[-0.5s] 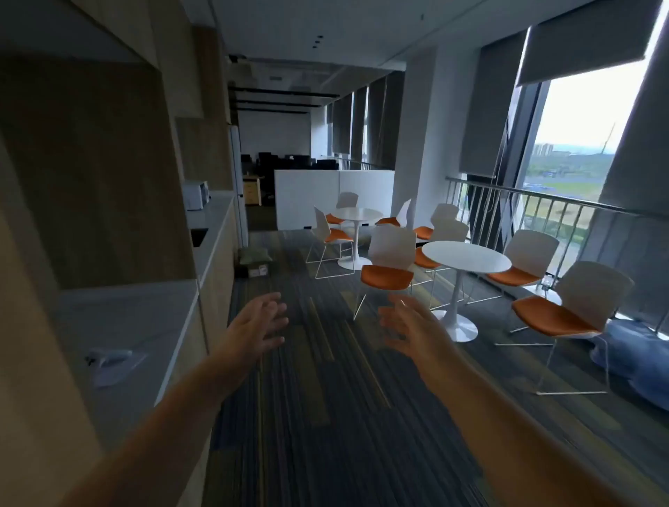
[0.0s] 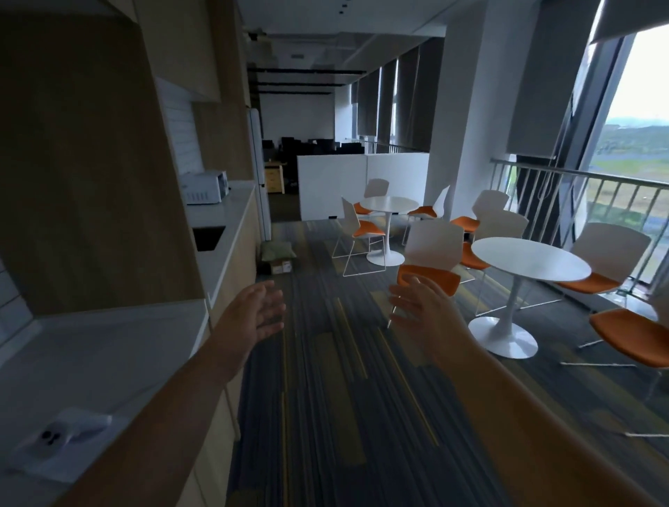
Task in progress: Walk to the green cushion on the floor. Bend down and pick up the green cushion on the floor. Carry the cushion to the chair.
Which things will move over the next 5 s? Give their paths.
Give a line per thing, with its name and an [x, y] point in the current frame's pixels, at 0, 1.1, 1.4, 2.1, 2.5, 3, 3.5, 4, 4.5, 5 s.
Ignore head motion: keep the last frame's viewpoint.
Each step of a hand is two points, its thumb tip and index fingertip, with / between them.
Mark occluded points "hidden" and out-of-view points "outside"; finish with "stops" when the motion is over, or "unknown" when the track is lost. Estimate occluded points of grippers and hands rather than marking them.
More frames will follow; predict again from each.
green knitted cushion: [277, 250] [277, 250] [277, 250] [277, 250] [277, 250] [277, 250] [277, 250] [275, 243] [268, 185] [297, 162]
left hand: [261, 289]/[275, 285] [286, 201]/[293, 205] [291, 187]/[297, 192] [288, 184]/[292, 186] [275, 191]/[279, 194] [271, 208]/[274, 210] [275, 240]/[276, 238] [267, 244]/[268, 249] [259, 181]/[256, 188] [288, 156]/[288, 160]
right hand: [410, 282]/[400, 282] [344, 195]/[337, 201] [338, 184]/[331, 188] [319, 177]/[315, 182] [301, 185]/[299, 189] [285, 198]/[285, 202] [277, 231]/[279, 235] [271, 236]/[271, 240] [272, 180]/[270, 185] [308, 159]/[308, 161]

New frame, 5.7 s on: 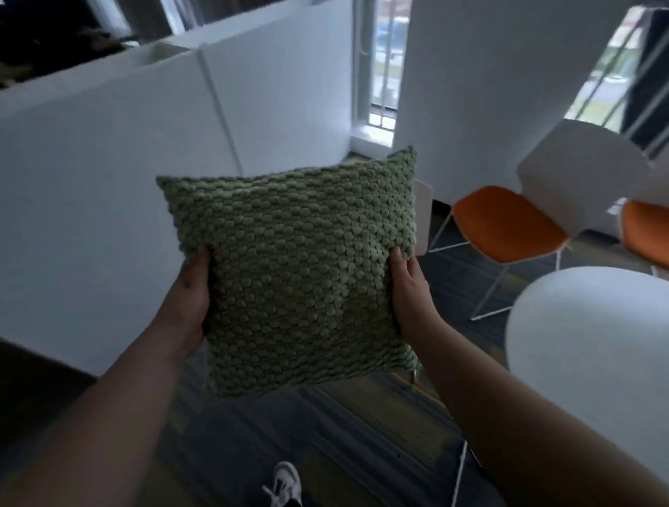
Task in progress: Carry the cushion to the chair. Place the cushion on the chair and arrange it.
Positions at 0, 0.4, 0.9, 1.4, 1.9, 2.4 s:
green knitted cushion: [301, 275] [362, 257] [363, 268] stops
left hand: [205, 238]/[226, 240] [316, 228]/[308, 229] [326, 240]/[320, 235] [345, 234]/[343, 222] [339, 280]/[330, 268] [324, 277]/[318, 258]
right hand: [394, 245]/[395, 241] [417, 246]/[421, 248] [407, 258]/[412, 257] [388, 240]/[390, 229] [383, 286]/[393, 270] [391, 285]/[404, 267]

